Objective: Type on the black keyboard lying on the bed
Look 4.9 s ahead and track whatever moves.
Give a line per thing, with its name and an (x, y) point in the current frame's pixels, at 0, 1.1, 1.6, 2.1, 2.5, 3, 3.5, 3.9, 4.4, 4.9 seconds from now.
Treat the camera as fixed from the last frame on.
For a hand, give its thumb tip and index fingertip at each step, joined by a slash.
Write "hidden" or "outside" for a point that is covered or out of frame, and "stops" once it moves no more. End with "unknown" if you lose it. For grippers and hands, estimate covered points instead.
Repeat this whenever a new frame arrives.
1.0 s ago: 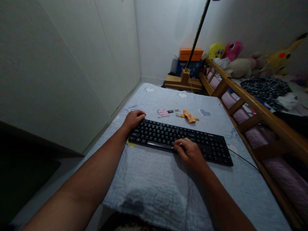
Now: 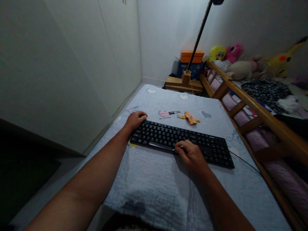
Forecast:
white cotton swab: (177, 149) (176, 147) (174, 145) (172, 145) (169, 144) (167, 143) (165, 143) (164, 143) (163, 143) (160, 143)
right hand: (178, 148)/(175, 152) (176, 145)/(173, 148) (174, 143)/(172, 147) (173, 144)/(170, 147) (169, 143)/(167, 147) (168, 142)/(165, 146) (167, 143)/(163, 145) (165, 143)/(161, 146) (165, 143)/(161, 147) (163, 143)/(158, 146)

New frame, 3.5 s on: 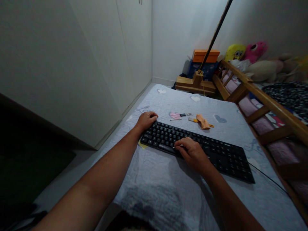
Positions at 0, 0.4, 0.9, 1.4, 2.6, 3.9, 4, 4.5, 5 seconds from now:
white cotton swab: (176, 147) (174, 147) (174, 147) (171, 146) (164, 144) (160, 147) (160, 147) (162, 145) (161, 147)
right hand: (178, 147)/(174, 149) (176, 147)/(171, 149) (176, 146)/(172, 150) (173, 146)/(169, 149) (166, 143)/(161, 145) (161, 146)/(157, 149) (161, 146)/(157, 149) (162, 144)/(158, 146) (161, 147)/(157, 150)

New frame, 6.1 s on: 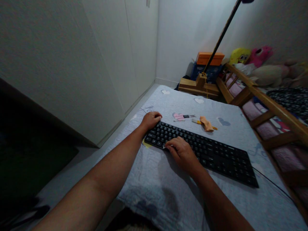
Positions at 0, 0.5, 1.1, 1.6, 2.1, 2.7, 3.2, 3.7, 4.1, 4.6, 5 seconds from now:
white cotton swab: (166, 147) (168, 148) (168, 148) (169, 148) (172, 149) (177, 152) (177, 151) (182, 153) (187, 154) (189, 154) (190, 154)
right hand: (168, 146)/(164, 149) (170, 146)/(166, 150) (170, 147)/(166, 149) (170, 147)/(166, 150) (174, 148)/(170, 151) (180, 150)/(176, 153) (179, 150)/(175, 152) (184, 150)/(180, 154) (188, 151)/(185, 156) (191, 151)/(189, 158) (191, 152)/(189, 158)

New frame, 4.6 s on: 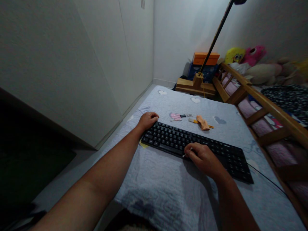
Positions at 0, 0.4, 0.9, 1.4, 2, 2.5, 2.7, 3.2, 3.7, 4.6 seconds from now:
white cotton swab: (186, 153) (186, 153) (186, 154) (186, 154) (187, 155) (187, 155) (187, 156) (190, 156) (190, 156) (202, 161)
right hand: (187, 150)/(185, 157) (188, 151)/(185, 157) (188, 151)/(185, 156) (188, 151)/(185, 157) (190, 153)/(186, 158) (191, 154)/(186, 158) (191, 154)/(186, 159) (193, 154)/(188, 160) (193, 155)/(189, 160) (203, 158)/(201, 164)

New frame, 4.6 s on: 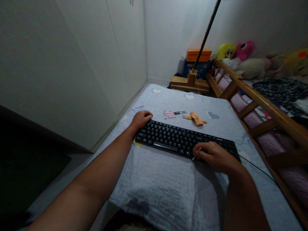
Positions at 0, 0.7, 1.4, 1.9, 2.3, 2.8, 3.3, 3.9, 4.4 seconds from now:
white cotton swab: (195, 156) (189, 153) (178, 150) (169, 147) (160, 145) (156, 145) (156, 142) stops
right hand: (196, 152)/(194, 159) (190, 149)/(188, 157) (179, 148)/(177, 154) (169, 145)/(167, 152) (160, 142)/(159, 149) (157, 143)/(153, 147) (157, 141)/(153, 144) (156, 142)/(153, 145) (158, 140)/(153, 142)

